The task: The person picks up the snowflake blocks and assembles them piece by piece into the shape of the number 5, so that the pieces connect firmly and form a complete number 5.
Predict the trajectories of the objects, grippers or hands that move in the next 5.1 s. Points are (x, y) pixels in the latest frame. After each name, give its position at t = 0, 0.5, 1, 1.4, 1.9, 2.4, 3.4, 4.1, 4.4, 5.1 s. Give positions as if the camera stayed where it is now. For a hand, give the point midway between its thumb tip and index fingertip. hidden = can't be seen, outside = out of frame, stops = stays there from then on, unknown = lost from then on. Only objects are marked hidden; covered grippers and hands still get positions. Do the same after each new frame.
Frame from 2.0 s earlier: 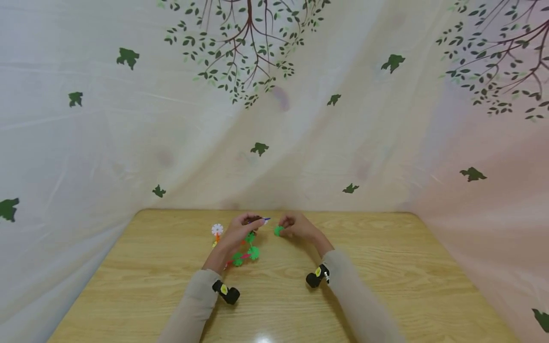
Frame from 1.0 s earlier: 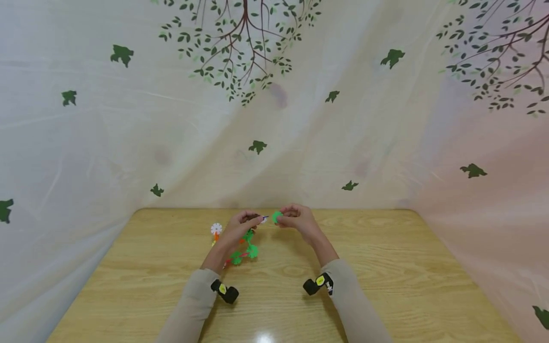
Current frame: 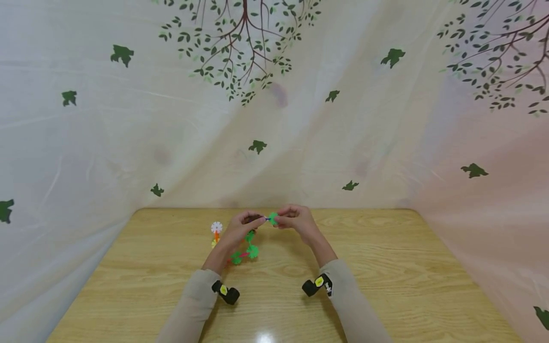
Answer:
multicolored snowflake block chain: (251, 252) (252, 253) (251, 253) (251, 251) (250, 256) (246, 254) (238, 250) (238, 251) stops
green snowflake block: (273, 219) (273, 221) (272, 221) (270, 219) (269, 221) (263, 218) (253, 213) stops
pale pink snowflake block: (262, 221) (262, 221) (262, 221) (262, 221) (262, 221) (262, 221) (262, 221) (260, 220) (263, 224) (273, 234)
left hand: (265, 218) (267, 219) (268, 219) (267, 216) (267, 216) (260, 214) (250, 211) stops
right hand: (276, 217) (277, 218) (275, 219) (274, 217) (272, 218) (267, 216) (267, 221) (263, 219) (265, 222) (275, 232)

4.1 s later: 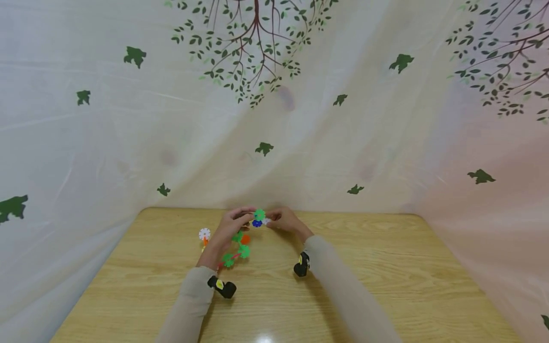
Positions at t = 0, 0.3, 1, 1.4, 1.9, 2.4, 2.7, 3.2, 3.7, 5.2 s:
multicolored snowflake block chain: (244, 252) (244, 252) (247, 254) (253, 255) (258, 256) (260, 256) (260, 257) (261, 259) stops
pale pink snowflake block: (266, 221) (268, 225) (279, 235) (280, 230) (279, 219) (278, 217) (276, 216) (275, 215) (273, 217) (270, 220)
left hand: (256, 213) (257, 213) (259, 212) (263, 212) (264, 212) (265, 211) (266, 212) (267, 214) stops
right hand: (268, 220) (270, 224) (280, 234) (281, 228) (281, 218) (280, 216) (278, 216) (276, 216) (275, 217) (273, 221)

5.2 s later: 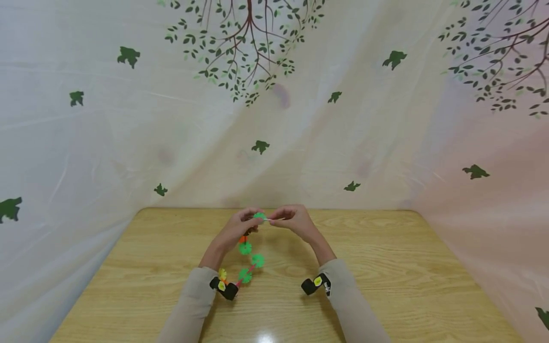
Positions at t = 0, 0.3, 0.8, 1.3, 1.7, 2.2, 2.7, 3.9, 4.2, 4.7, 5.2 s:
multicolored snowflake block chain: (257, 261) (253, 257) (250, 254) (249, 254) (250, 255) (252, 256) (253, 259) (256, 259) (256, 260) (256, 263) (260, 264)
green snowflake block: (259, 216) (252, 213) (245, 211) (243, 211) (246, 212) (248, 213) (253, 213) (257, 214) stops
pale pink snowflake block: (267, 219) (261, 217) (255, 213) (253, 213) (255, 214) (258, 215) (261, 215) (265, 216) stops
blue snowflake block: (256, 222) (256, 222) (256, 222) (256, 222) (255, 223) (266, 233) (275, 234) (274, 217) stops
left hand: (264, 216) (257, 212) (252, 211) (250, 211) (252, 212) (255, 213) (259, 214) (263, 214) (265, 216) stops
right hand: (270, 220) (270, 221) (262, 224) (255, 222) (256, 225) (268, 233) (276, 231) (276, 215) stops

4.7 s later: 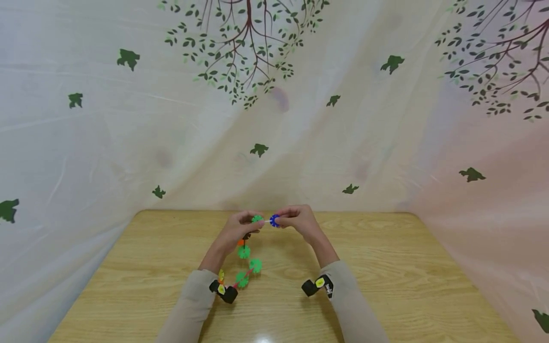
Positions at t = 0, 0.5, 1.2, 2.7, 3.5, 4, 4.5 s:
multicolored snowflake block chain: (255, 266) (258, 266) (258, 265) (245, 256) (245, 259) (245, 261) (248, 263)
green snowflake block: (256, 219) (258, 219) (253, 218) (234, 212) (237, 213) stops
pale pink snowflake block: (266, 221) (267, 221) (262, 220) (243, 213) (245, 215) hidden hidden
blue snowflake block: (274, 221) (274, 221) (270, 221) (252, 214) (254, 216) stops
orange snowflake block: (242, 243) (242, 243) (242, 243) (242, 243) (241, 240) (249, 244) (261, 240)
left hand: (265, 220) (266, 220) (264, 220) (247, 212) (249, 215) (251, 214) (254, 214)
right hand: (276, 217) (276, 217) (272, 217) (249, 238) (241, 241) (249, 243) (261, 241)

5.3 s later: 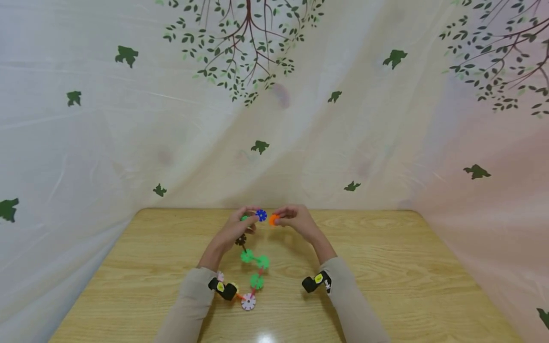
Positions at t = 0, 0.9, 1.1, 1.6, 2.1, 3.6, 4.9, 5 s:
blue snowflake block: (261, 215) (262, 218) (262, 218) (264, 219) (265, 220) (245, 213) stops
orange snowflake block: (274, 219) (273, 214) (273, 214) (273, 213) (273, 216) (254, 211) stops
left hand: (260, 213) (264, 217) (265, 218) (266, 218) (268, 220) (249, 213) stops
right hand: (274, 218) (274, 213) (274, 213) (274, 214) (274, 215) (256, 223) (252, 225) (255, 228)

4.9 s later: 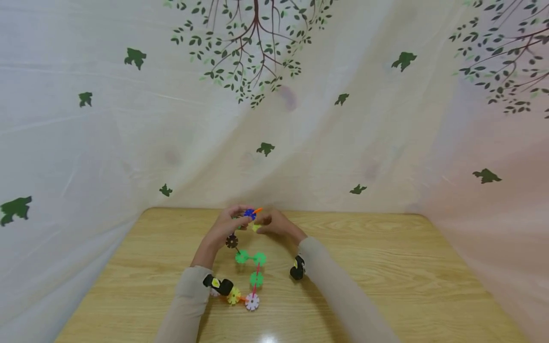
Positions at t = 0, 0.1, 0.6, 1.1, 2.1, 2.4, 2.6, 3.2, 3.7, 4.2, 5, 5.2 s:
multicolored snowflake block chain: (258, 259) (258, 260) (262, 263) (264, 266) (265, 270) (265, 269) (265, 271) (265, 272) (265, 272) (266, 270) (268, 264) (267, 264)
blue snowflake block: (250, 214) (250, 214) (255, 215) (259, 219) (263, 222) (263, 222) (263, 223) (266, 225) (265, 224) stops
orange snowflake block: (257, 212) (259, 211) (262, 213) (266, 216) (271, 220) stops
yellow snowflake block: (255, 228) (258, 229) (271, 234) (280, 227) (280, 219) stops
left hand: (254, 214) (255, 214) (260, 214) (264, 218) (269, 222) (270, 222) (270, 222) (271, 223) (270, 222) (270, 221) stops
right hand: (257, 227) (260, 229) (272, 233) (282, 223) (283, 217) (282, 217) (282, 217) (285, 220) (285, 221) (284, 221) stops

